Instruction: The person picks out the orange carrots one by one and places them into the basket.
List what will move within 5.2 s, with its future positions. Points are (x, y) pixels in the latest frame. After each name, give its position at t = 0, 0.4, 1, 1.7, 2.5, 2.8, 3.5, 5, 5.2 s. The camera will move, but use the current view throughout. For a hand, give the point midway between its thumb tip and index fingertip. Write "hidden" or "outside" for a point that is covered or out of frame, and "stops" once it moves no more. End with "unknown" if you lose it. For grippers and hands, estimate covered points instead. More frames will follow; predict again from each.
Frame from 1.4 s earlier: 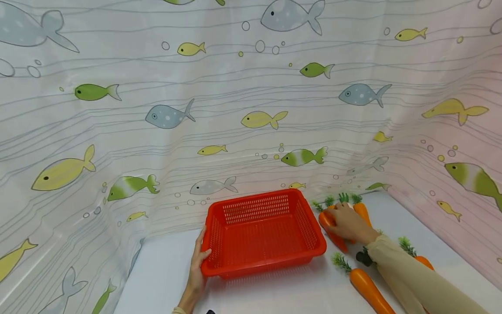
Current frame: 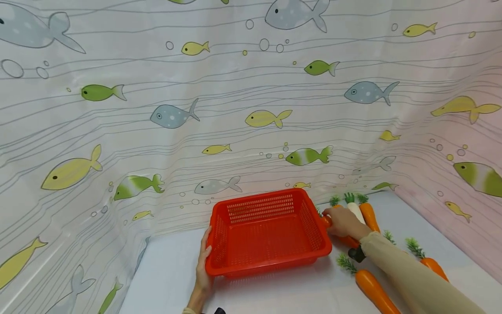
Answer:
orange toy carrot with green top: (333, 228) (332, 223) (321, 202) (301, 212) (274, 223) (266, 225) (250, 229) (235, 239) (235, 239)
right hand: (321, 223) (321, 212) (314, 189) (299, 197) (272, 210) (265, 212) (247, 220) (231, 236) (232, 236)

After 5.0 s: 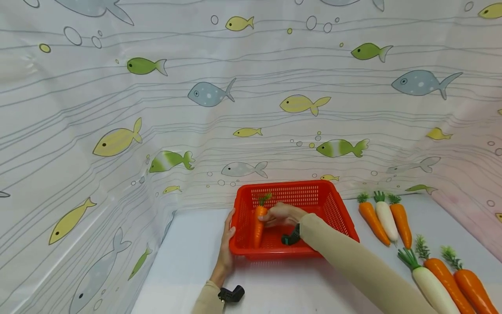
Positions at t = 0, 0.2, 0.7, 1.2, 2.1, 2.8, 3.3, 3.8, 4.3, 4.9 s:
right hand: (255, 221) (256, 221) (254, 220) (253, 222) (258, 220) (310, 183) (355, 192) (362, 208) (356, 215) (355, 214)

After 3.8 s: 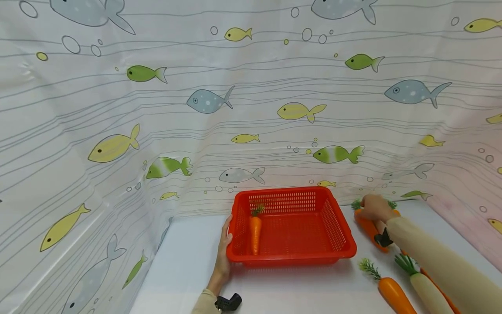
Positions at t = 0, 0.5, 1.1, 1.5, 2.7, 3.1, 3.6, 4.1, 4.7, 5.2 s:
orange toy carrot with green top: (369, 228) (365, 229) (361, 231) (361, 233) (349, 200) (336, 204) (312, 211) (291, 222) (271, 230) (270, 232)
right hand: (358, 214) (353, 221) (351, 219) (350, 216) (344, 184) (330, 188) (307, 196) (287, 205) (268, 219) (266, 225)

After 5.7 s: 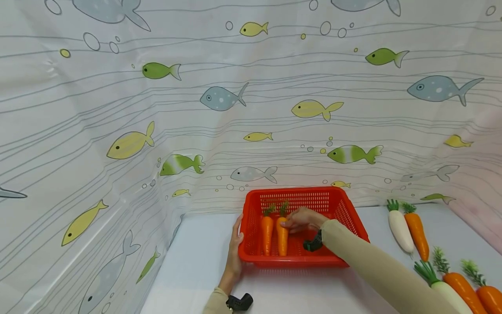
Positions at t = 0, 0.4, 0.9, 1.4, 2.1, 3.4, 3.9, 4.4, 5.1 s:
orange toy carrot with green top: (418, 234) (418, 234) (418, 234) (418, 234) (418, 234) (424, 237) (427, 239) (409, 230) (378, 214)
right hand: (278, 225) (279, 225) (282, 226) (309, 208) (381, 195) (414, 225) (419, 227) unknown

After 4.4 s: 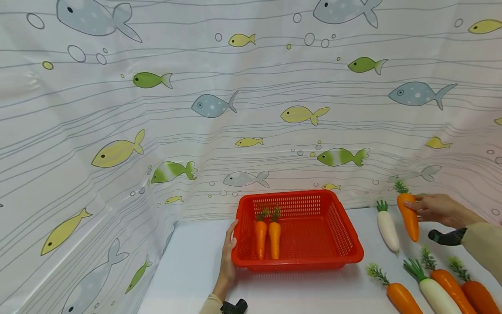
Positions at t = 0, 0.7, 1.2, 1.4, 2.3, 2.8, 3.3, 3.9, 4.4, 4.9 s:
orange toy carrot with green top: (391, 226) (362, 212) (342, 216) (337, 216) (307, 224) (295, 228) (290, 233) (289, 237) stops

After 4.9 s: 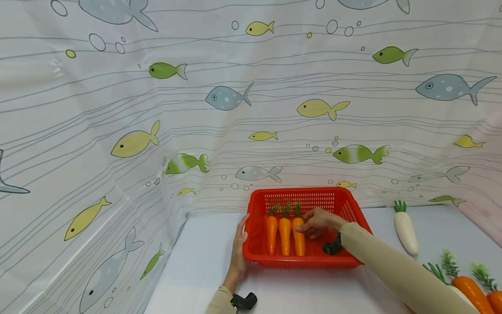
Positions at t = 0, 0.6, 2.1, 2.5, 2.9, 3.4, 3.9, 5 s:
large orange toy carrot with green top: (420, 308) (420, 308) (420, 308) (420, 308) (420, 308) (428, 307) (421, 296) (408, 259)
right hand: (296, 226) (298, 226) (385, 251) (398, 279) (402, 291) (407, 294) (399, 277) (392, 234)

